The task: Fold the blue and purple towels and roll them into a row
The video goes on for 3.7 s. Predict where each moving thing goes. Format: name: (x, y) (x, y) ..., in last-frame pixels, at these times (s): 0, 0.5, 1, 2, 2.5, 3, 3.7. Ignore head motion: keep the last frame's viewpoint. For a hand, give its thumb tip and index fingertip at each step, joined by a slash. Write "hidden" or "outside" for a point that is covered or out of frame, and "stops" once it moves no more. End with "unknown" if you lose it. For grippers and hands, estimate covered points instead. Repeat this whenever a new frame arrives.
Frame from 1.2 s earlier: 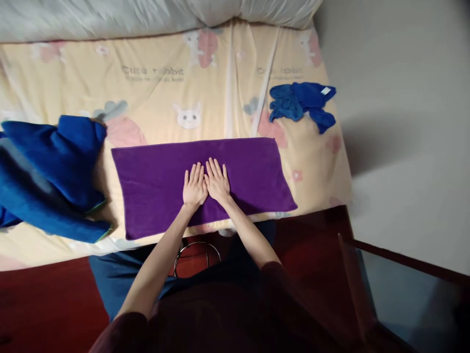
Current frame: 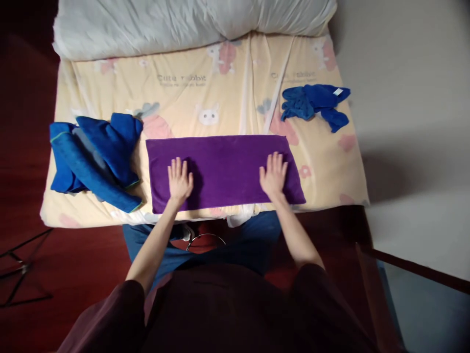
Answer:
left hand: (194, 175)/(188, 162) (204, 190)/(200, 176) (168, 194)/(157, 182) (179, 244)/(184, 240) (181, 245)/(185, 241) (210, 165)/(213, 164) (218, 143)/(218, 140)
right hand: (261, 170)/(269, 157) (239, 184)/(244, 171) (290, 189)/(298, 178) (227, 218)/(226, 214) (227, 206)/(225, 205) stops

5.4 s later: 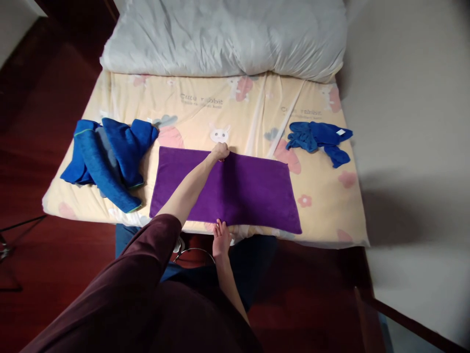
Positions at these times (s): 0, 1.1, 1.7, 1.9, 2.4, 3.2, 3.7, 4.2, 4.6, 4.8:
purple towel: (225, 188) (219, 200) (128, 263) (71, 339) (143, 249) (197, 178) (201, 180) (200, 188) stops
left hand: (228, 150)/(226, 153) (208, 102)/(206, 115) outside outside (25, 174)/(28, 173) (151, 205)/(150, 205) (159, 208)/(157, 210) (167, 190)/(159, 198) (177, 154)/(176, 156) (175, 151)/(174, 152)
right hand: (225, 224)/(220, 222) (270, 247)/(258, 244) (436, 263)/(384, 262) (364, 328)/(361, 311) (269, 198)/(288, 211) (233, 207)/(239, 215) (233, 214)/(235, 215) (229, 203)/(237, 214) (234, 161)/(236, 170) (239, 158)/(240, 163)

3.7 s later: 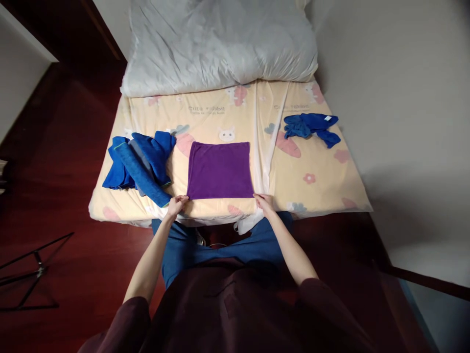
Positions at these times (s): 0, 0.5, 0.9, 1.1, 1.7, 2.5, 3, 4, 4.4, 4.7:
purple towel: (220, 171) (220, 179) stops
left hand: (191, 197)/(187, 201) (194, 182)/(187, 191) (195, 154)/(193, 157) (192, 152)/(191, 154) (207, 158)/(203, 150) (209, 156)/(203, 146) (212, 164)/(208, 155) (198, 195)/(192, 183) (196, 200)/(192, 189) (191, 211)/(196, 201)
right hand: (252, 194)/(254, 196) (247, 186)/(255, 195) (244, 153)/(246, 160) (247, 150)/(248, 156) (224, 160)/(226, 151) (228, 156)/(232, 147) (231, 164)/(234, 154) (241, 189)/(243, 178) (238, 196)/(240, 184) (246, 207)/(243, 197)

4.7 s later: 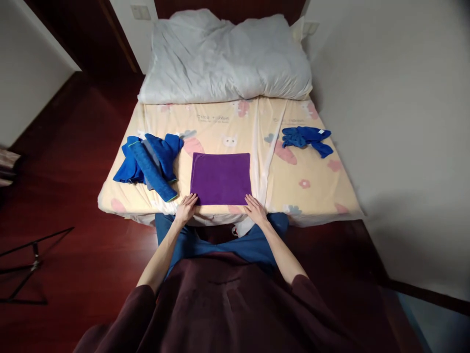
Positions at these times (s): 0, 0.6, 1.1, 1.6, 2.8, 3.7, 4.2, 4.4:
left hand: (194, 207)/(199, 198) (188, 211)/(197, 203) (189, 208)/(194, 205) (190, 202)/(191, 205) (190, 199)/(190, 201) (211, 210)/(212, 201) (216, 212)/(218, 201) (214, 210)/(216, 199)
right hand: (246, 207)/(243, 198) (252, 210)/(244, 203) (254, 211)/(247, 205) (253, 204)/(252, 206) (251, 200)/(252, 201) (244, 205)/(244, 197) (232, 210)/(230, 201) (235, 209)/(233, 199)

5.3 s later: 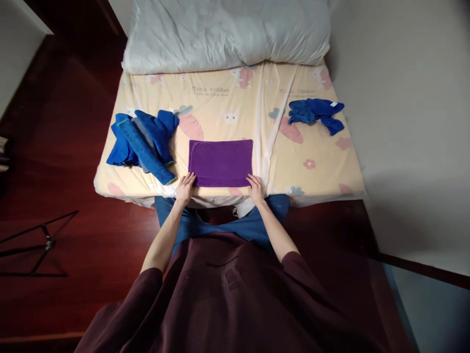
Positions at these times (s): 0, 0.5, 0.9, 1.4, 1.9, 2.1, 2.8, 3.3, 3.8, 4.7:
purple towel: (221, 164) (220, 170) (220, 167) (220, 167) (220, 165) (220, 167) (220, 176) stops
left hand: (191, 186)/(197, 175) (187, 191)/(192, 186) (187, 181)/(188, 182) (188, 180)/(188, 183) (197, 190)/(199, 182) (199, 189)/(203, 178) (192, 199)/(201, 187) (189, 191)/(191, 186) (188, 182)/(188, 185) (202, 196)/(203, 186)
right hand: (250, 186)/(244, 176) (253, 189)/(250, 186) (253, 178)/(255, 185) (252, 176)/(253, 183) (248, 186)/(245, 178) (245, 186)/(241, 177) (249, 195)/(242, 187) (252, 189)/(249, 183) (252, 180)/(254, 188) (245, 191)/(242, 181)

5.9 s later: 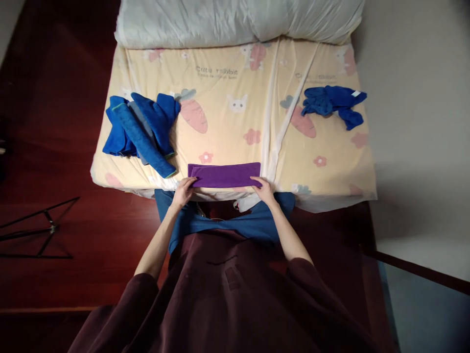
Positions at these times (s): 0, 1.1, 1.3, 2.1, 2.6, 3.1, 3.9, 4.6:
purple towel: (224, 176) (224, 171) (224, 170) (228, 166) (194, 132) (180, 134) (168, 135) (158, 125)
left hand: (193, 186)/(198, 178) (191, 169)/(188, 164) (201, 177)/(200, 171) (200, 176)/(203, 166) (193, 162)/(185, 155) (183, 161)/(173, 145) (171, 154)/(170, 149) (222, 213)/(226, 214)
right hand: (253, 185)/(250, 178) (257, 169)/(261, 169) (252, 174)/(253, 179) (248, 156)/(250, 157) (171, 122)/(173, 105) unknown

